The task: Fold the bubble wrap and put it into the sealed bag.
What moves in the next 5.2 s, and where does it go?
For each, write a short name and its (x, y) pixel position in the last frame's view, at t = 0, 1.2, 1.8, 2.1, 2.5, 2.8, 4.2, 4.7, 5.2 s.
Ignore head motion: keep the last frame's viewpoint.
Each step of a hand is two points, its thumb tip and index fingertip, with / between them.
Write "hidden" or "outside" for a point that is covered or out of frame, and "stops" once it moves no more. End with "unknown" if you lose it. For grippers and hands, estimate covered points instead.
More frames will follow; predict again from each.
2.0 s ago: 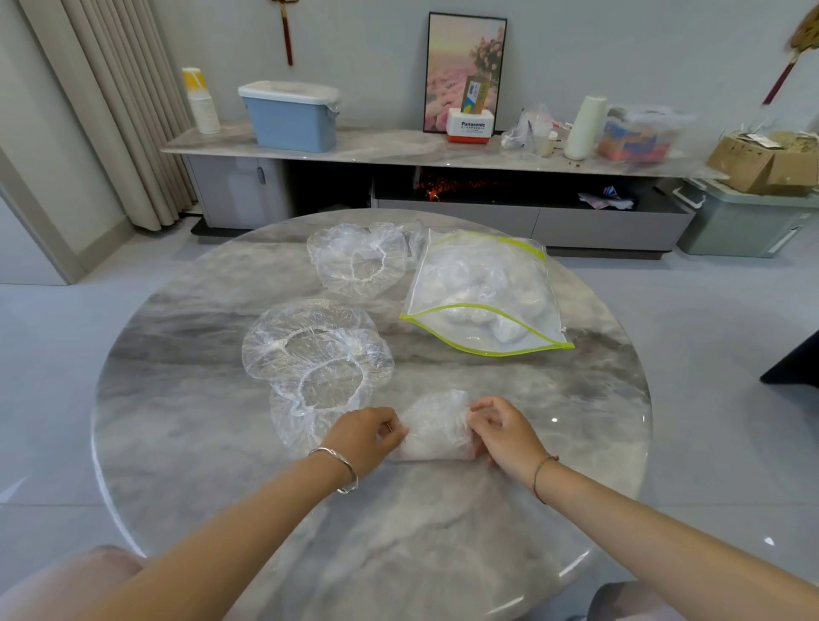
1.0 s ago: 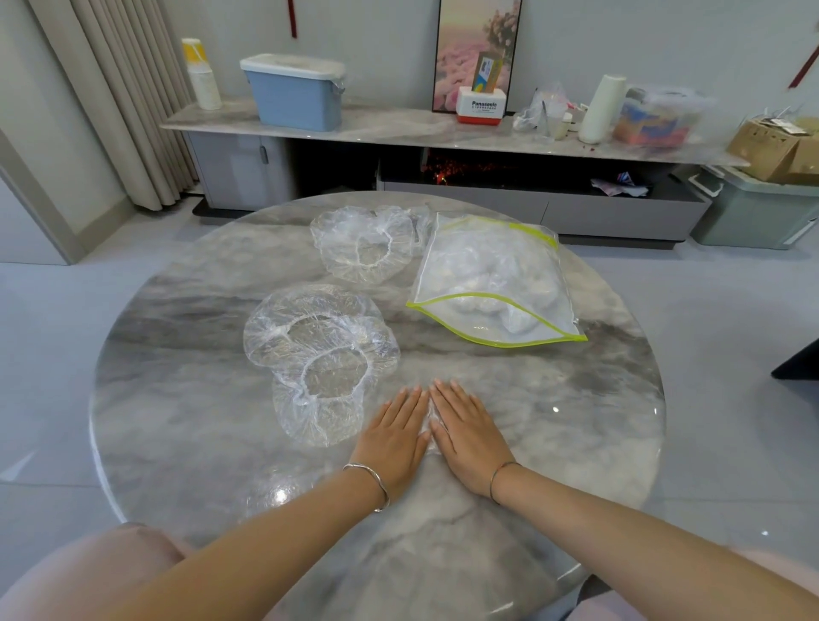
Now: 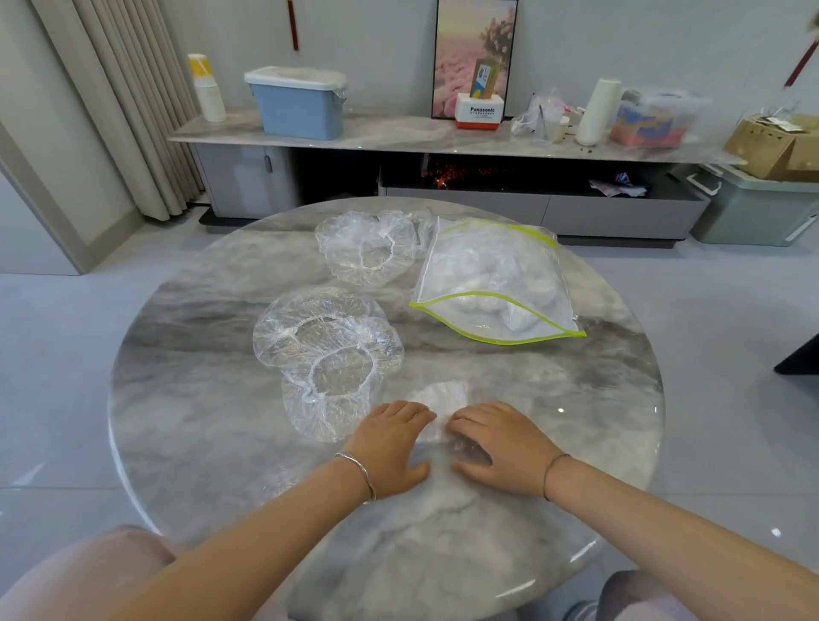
clear plastic cover: (439, 407) (440, 434) (441, 437) (441, 437) (434, 432) (422, 441) (437, 436) (442, 408) (495, 318)
left hand: (437, 457)/(438, 410) (449, 455)/(440, 402) (447, 466)/(441, 405) (454, 461)/(442, 402) (420, 433)/(422, 414) (397, 439)/(419, 423) (437, 476)/(435, 414) (431, 402)/(425, 394) (434, 315)/(410, 289)
right hand: (451, 459)/(446, 433) (449, 427)/(439, 390) (452, 433)/(443, 389) (445, 434)/(442, 390) (449, 439)/(444, 423) (451, 462)/(429, 453) (447, 444)/(430, 413) (445, 418)/(447, 415) (487, 324)/(500, 319)

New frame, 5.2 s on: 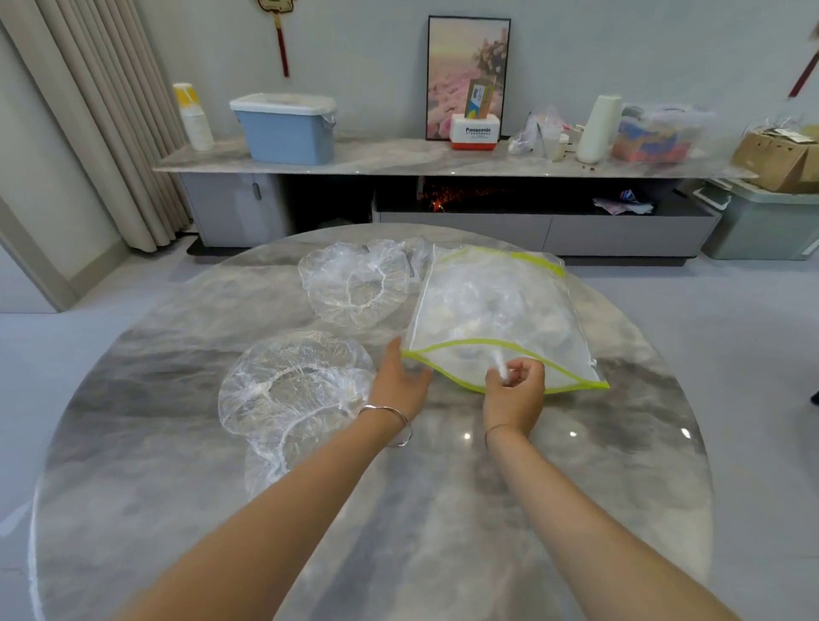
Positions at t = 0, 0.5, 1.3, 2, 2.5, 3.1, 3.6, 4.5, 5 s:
clear plastic cover: (294, 448) (294, 448) (294, 448) (320, 443) (395, 511) (391, 508) (402, 510) (415, 516) (396, 531)
left hand: (429, 366)/(401, 334) (413, 339)/(414, 342) (407, 341)/(397, 328) (369, 482)/(358, 433) (419, 556)/(409, 513) (353, 583)/(378, 494) (344, 479)/(332, 458) (423, 550)/(421, 470) (348, 539)/(385, 473)
right hand: (491, 373)/(506, 368) (446, 346)/(438, 345) (449, 355)/(441, 330) (442, 476)/(427, 435) (453, 519)/(457, 531) (451, 504)/(457, 526) (471, 481)/(473, 464) (441, 534)/(429, 459) (418, 570)/(400, 562)

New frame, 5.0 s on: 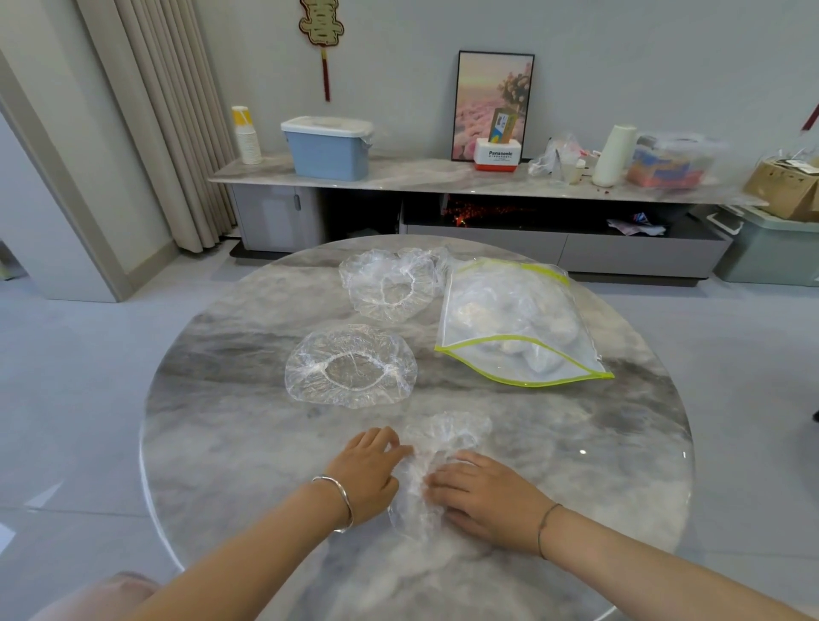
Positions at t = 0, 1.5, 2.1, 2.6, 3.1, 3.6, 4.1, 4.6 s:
clear plastic cover: (429, 471) (444, 469) (444, 472) (440, 459) (445, 470) (441, 451) (444, 450) (444, 463)
left hand: (391, 475)/(416, 436) (437, 482)/(441, 429) (448, 477)/(443, 433) (417, 488)/(431, 457) (430, 471)/(442, 451) (417, 498)/(429, 457) (433, 479)/(423, 462) (445, 454)/(430, 440)
right hand: (444, 507)/(428, 503) (460, 475)/(449, 425) (451, 474)/(446, 426) (451, 501)/(440, 458) (459, 464)/(468, 454) (466, 497)/(439, 474) (448, 460)/(455, 466) (453, 464)/(461, 443)

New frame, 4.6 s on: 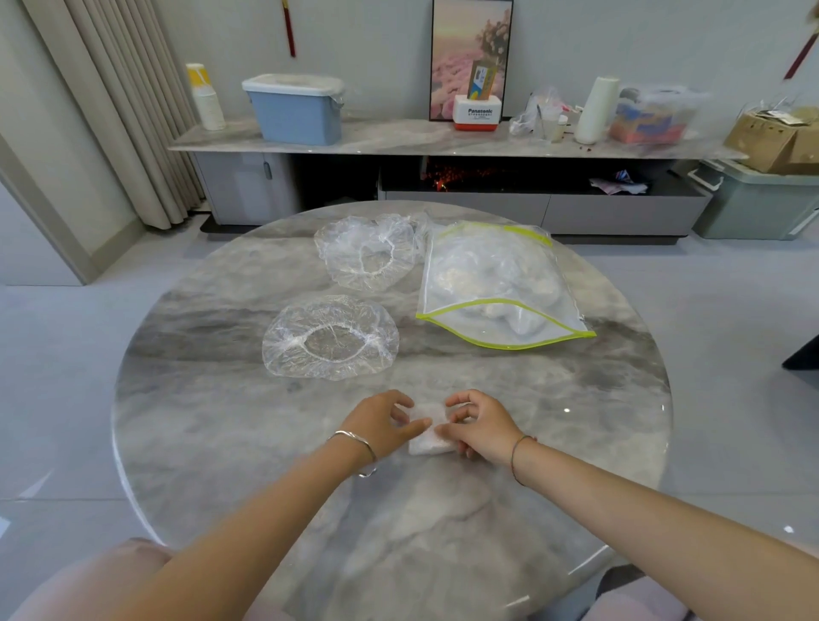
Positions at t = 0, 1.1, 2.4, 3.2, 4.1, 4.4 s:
clear plastic cover: (330, 338) (330, 338) (435, 425) (424, 420) (416, 431) (415, 429)
left hand: (429, 420)/(414, 407) (432, 299)/(440, 287) (444, 513)/(438, 426) (379, 414)/(373, 375) (363, 430)/(393, 398) (369, 456)/(396, 397)
right hand: (437, 429)/(445, 408) (440, 306)/(432, 296) (465, 445)/(457, 453) (464, 404)/(472, 390) (446, 474)/(419, 455) (441, 491)/(417, 460)

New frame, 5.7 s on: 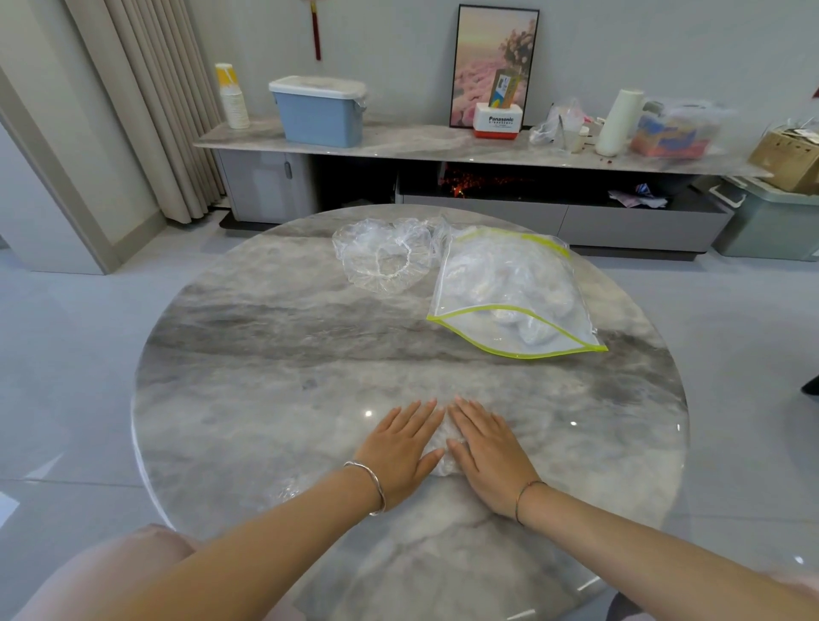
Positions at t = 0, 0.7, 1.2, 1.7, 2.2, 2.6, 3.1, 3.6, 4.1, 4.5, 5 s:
clear plastic cover: (444, 446) (437, 458) (439, 439) (441, 450) (439, 432) (440, 437) (440, 435) (441, 406) (482, 357) hidden hidden
left hand: (448, 448)/(443, 400) (430, 485)/(432, 450) (423, 432)/(424, 422) (397, 475)/(443, 448) (418, 452)/(435, 420) (407, 457)/(439, 429) (433, 432)/(415, 438) (442, 393)/(435, 396) (438, 350)/(426, 328) (438, 305)/(441, 314) (412, 284)/(411, 284)
right hand: (456, 439)/(449, 399) (452, 479)/(448, 456) (456, 442)/(458, 439) (456, 443)/(469, 420) (474, 444)/(454, 426) (460, 468)/(451, 452) (454, 443)/(466, 434) (450, 421)/(463, 397) (500, 371)/(497, 355) (476, 318)/(474, 303) (475, 314)/(471, 297)

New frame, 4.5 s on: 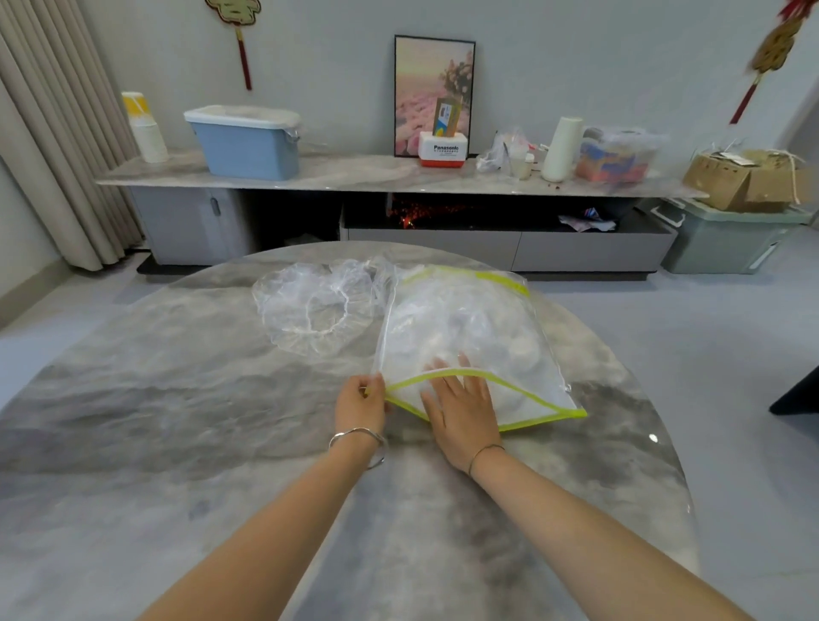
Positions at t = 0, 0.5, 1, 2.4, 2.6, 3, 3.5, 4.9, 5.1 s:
clear plastic cover: (315, 312) (315, 312) (301, 357) (368, 561) (370, 565) (382, 579) (382, 589) (350, 617) (362, 570)
left hand: (379, 373)/(383, 384) (346, 347)/(346, 345) (343, 402)/(316, 401) (306, 547)/(296, 595) (299, 554)/(287, 557) outside/(380, 513) (373, 604)/(374, 520) outside/(350, 592) outside
right hand: (425, 390)/(424, 364) (425, 384)/(420, 356) (420, 444)/(414, 415) (430, 527)/(447, 562) (430, 539)/(440, 535) (402, 587)/(395, 510) (387, 609)/(391, 512) outside (411, 572)/(408, 598)

